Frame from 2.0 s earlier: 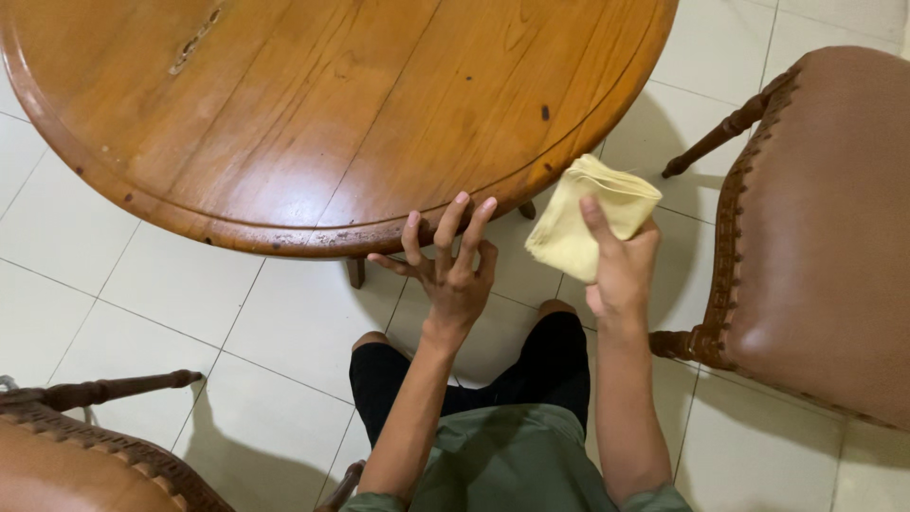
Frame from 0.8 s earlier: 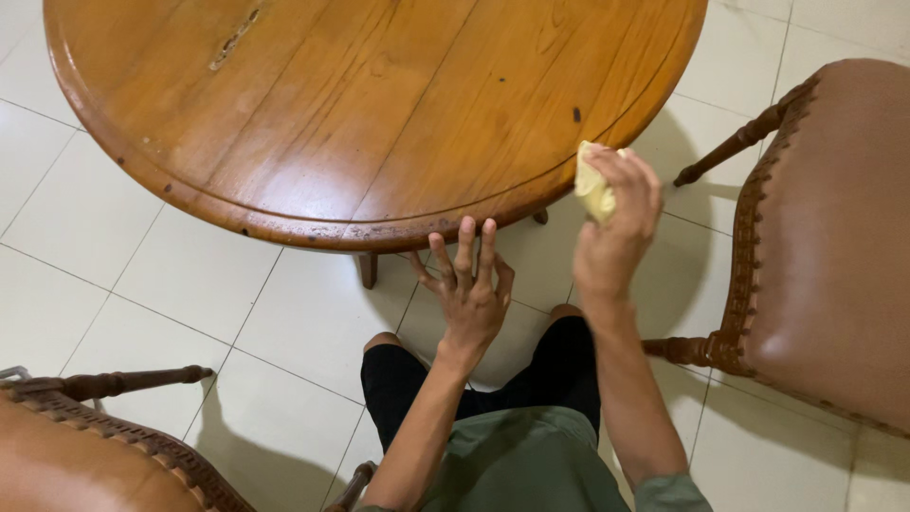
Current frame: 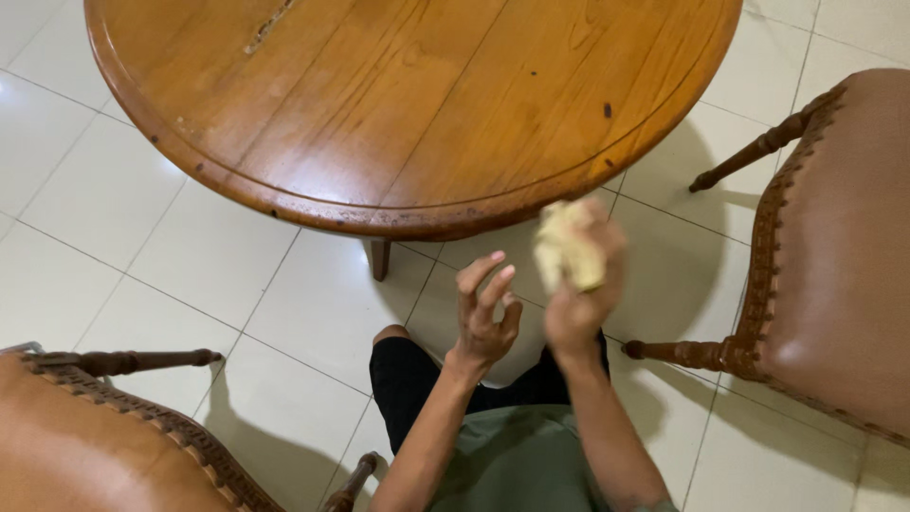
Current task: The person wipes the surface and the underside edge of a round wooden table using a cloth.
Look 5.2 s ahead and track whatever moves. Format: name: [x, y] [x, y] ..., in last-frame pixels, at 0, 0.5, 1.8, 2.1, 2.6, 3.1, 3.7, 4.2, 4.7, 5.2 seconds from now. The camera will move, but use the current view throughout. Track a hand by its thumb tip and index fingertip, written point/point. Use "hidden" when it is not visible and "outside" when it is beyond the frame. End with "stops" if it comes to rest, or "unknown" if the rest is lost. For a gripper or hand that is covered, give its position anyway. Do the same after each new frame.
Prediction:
folded yellow cloth: [569, 246] [597, 227] [625, 216] [560, 242] [604, 230] [517, 259] [536, 282] [519, 276] [509, 243] [479, 248]
left hand: [509, 289]/[510, 269] [521, 282]/[525, 234] [520, 282]/[520, 243] [489, 296]/[494, 256] [489, 293]/[491, 253] [465, 292]/[469, 259] [563, 347]/[540, 268] [549, 287]/[518, 261] [532, 240]/[501, 231] [499, 247]/[456, 231]
right hand: [568, 253]/[574, 225] [587, 230]/[599, 202] [623, 209]/[639, 191] [555, 247]/[566, 217] [593, 226]/[607, 203] [517, 268]/[515, 235] [515, 320]/[568, 244] [557, 300]/[560, 276] [528, 255]/[531, 220] [510, 273]/[509, 237]

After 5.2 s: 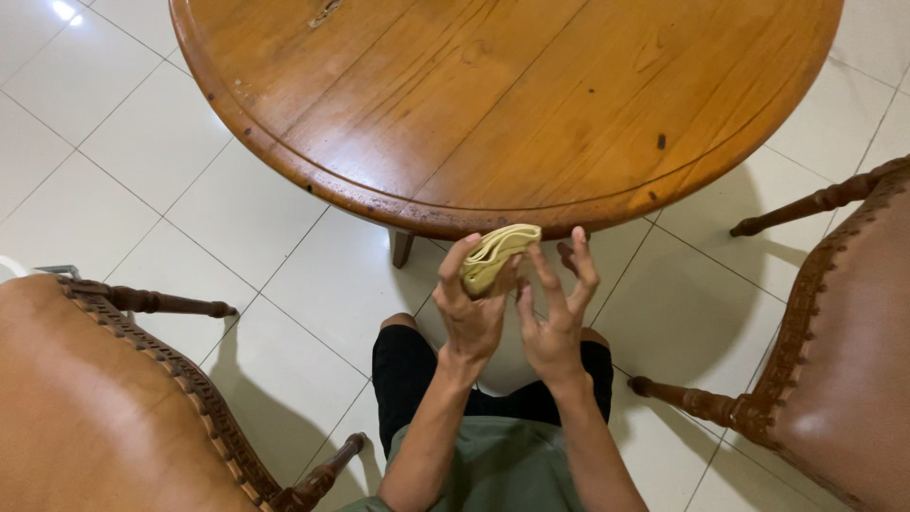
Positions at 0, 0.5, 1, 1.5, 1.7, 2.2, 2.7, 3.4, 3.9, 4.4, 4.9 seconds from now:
folded yellow cloth: [498, 256] [521, 244] [487, 252] [480, 265] [494, 255] [448, 257] [411, 258] [297, 251] [315, 230] [428, 329] [540, 322]
left hand: [518, 258]/[477, 235] [547, 257]/[534, 234] [504, 257]/[499, 237] [511, 267]/[506, 255] [525, 263]/[523, 245] [473, 257]/[469, 242] [438, 256]/[430, 243] [277, 248]/[269, 227] [316, 214]/[303, 205] [425, 327]/[383, 286] [509, 331]/[518, 298]
right hand: [524, 285]/[529, 250] [537, 284]/[551, 244] [526, 297]/[520, 254] [503, 300]/[520, 261] [520, 294]/[533, 254] [490, 295]/[492, 254] [462, 299]/[470, 257] [397, 294]/[392, 254] [416, 296]/[414, 257] [446, 366]/[452, 324] [523, 328]/[529, 302]

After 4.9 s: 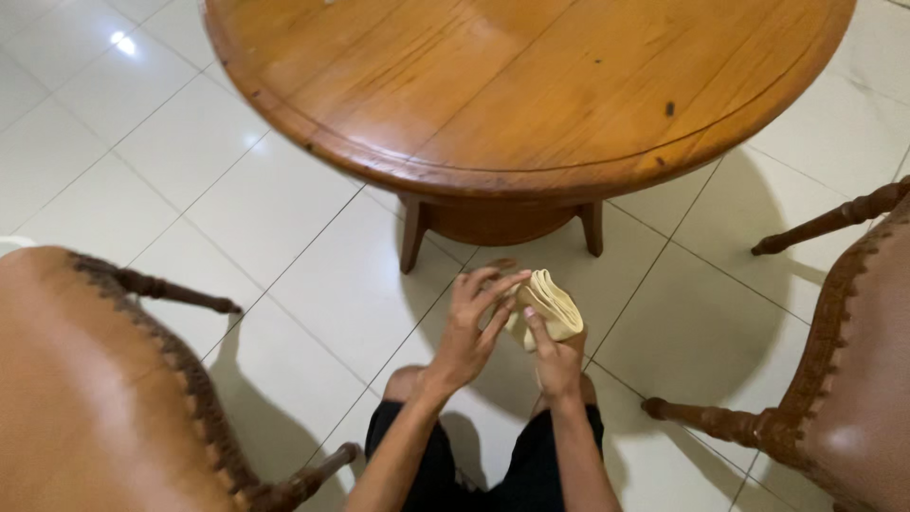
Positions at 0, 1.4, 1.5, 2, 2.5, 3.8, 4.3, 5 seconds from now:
folded yellow cloth: [547, 307] [622, 212] [605, 209] [639, 173] [620, 198] [679, 184] [658, 202] [712, 184]
left hand: [516, 301]/[526, 269] [563, 222]/[585, 194] [566, 218]/[590, 187] [550, 208]/[577, 180] [555, 214]/[581, 187] [551, 220]/[582, 191] [563, 217]/[590, 196] [591, 210]/[606, 195]
right hand: [530, 312]/[538, 288] [623, 210]/[636, 192] [600, 207]/[624, 185] [617, 173]/[667, 147] [606, 195]/[640, 173] [676, 187]/[694, 155] [665, 198]/[656, 204] [693, 170]/[724, 153]

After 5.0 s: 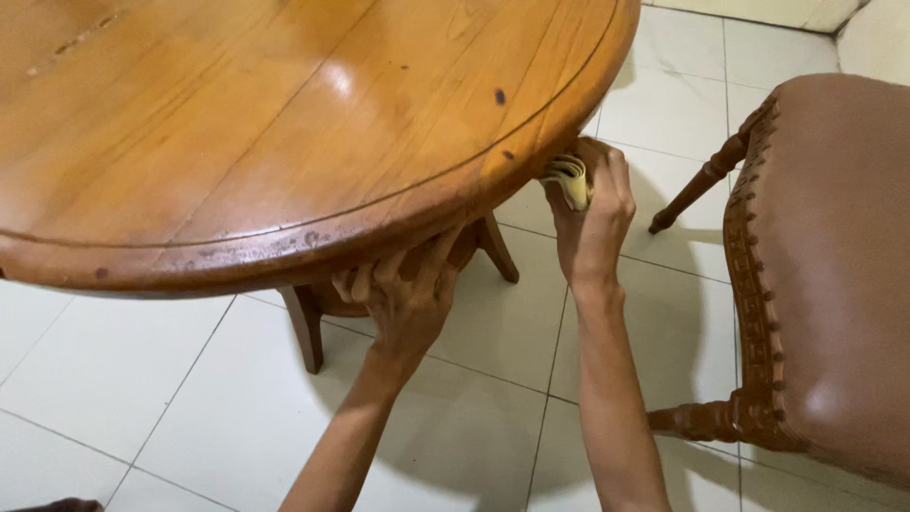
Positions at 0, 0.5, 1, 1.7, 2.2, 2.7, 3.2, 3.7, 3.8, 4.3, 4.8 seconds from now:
folded yellow cloth: [567, 181] [559, 193] [492, 239] [508, 225] [442, 265] [489, 241] [421, 279] [375, 298] [365, 300] [273, 323] [390, 324]
left hand: [449, 254]/[455, 231] [440, 260]/[453, 232] [427, 271]/[434, 236] [364, 283]/[370, 254] [355, 286]/[361, 261] [360, 286]/[364, 261] [342, 304]/[343, 289] [324, 307]/[312, 281] [310, 307]/[299, 283] [286, 307]/[244, 294] [363, 357]/[347, 327]
right hand: [542, 172]/[563, 142] [548, 189]/[550, 163] [483, 225]/[482, 204] [500, 230]/[504, 205] [441, 257]/[437, 229] [474, 238]/[486, 221] [413, 274]/[418, 257] [383, 304]/[386, 280] [380, 308]/[385, 304] [299, 339]/[296, 324] [369, 337]/[383, 302]

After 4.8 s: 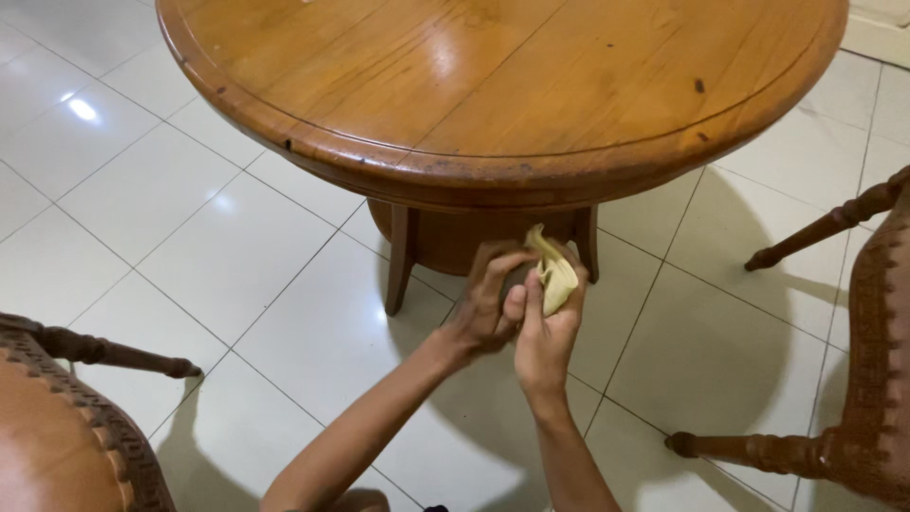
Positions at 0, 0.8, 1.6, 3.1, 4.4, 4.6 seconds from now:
folded yellow cloth: [553, 272] [383, 268] [206, 202] [313, 183] [429, 236] [462, 241]
left hand: [526, 293]/[520, 262] [361, 299]/[305, 267] [231, 207]/[170, 186] [333, 199]/[293, 157] [474, 246]/[450, 217] [498, 260]/[480, 225]
right hand: [534, 277]/[547, 250] [389, 296]/[404, 258] [345, 270]/[340, 221] [453, 250]/[462, 207] [489, 247]/[488, 209] [475, 255]/[491, 210]

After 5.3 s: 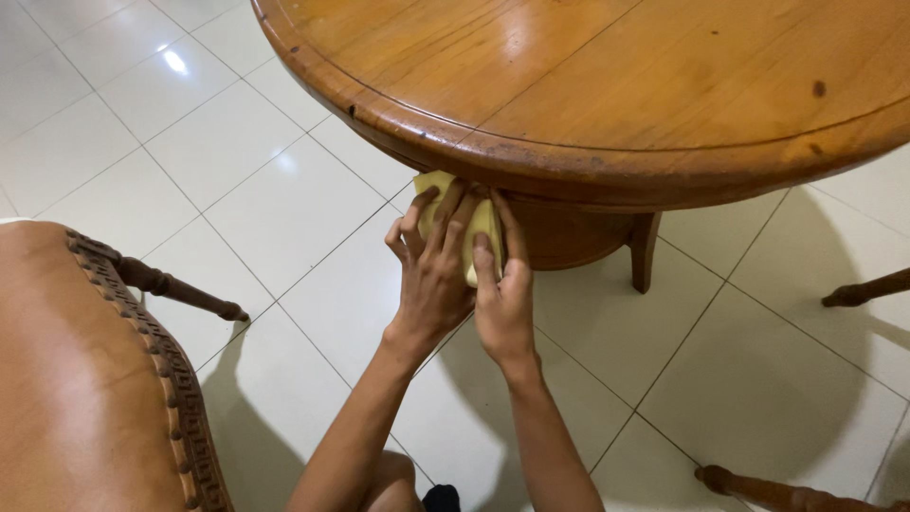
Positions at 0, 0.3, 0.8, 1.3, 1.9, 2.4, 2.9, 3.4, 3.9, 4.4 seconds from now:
folded yellow cloth: [464, 225] [481, 229] [575, 253] [597, 284] [561, 287] [527, 302] [366, 202] [364, 147] [344, 121] [371, 125]
left hand: [490, 248]/[471, 192] [522, 271]/[495, 197] [607, 305]/[606, 234] [621, 317]/[620, 269] [548, 298]/[536, 261] [526, 331]/[522, 271] [384, 201]/[349, 166] [391, 132]/[339, 100] [361, 118]/[315, 80] [381, 113]/[337, 81]
right hand: [479, 239]/[494, 194] [502, 245]/[512, 202] [604, 270]/[616, 225] [622, 317]/[647, 262] [605, 297]/[608, 273] [544, 297]/[557, 264] [491, 248]/[507, 216] [493, 236]/[507, 203] [519, 234]/[529, 201] [537, 224]/[563, 183]

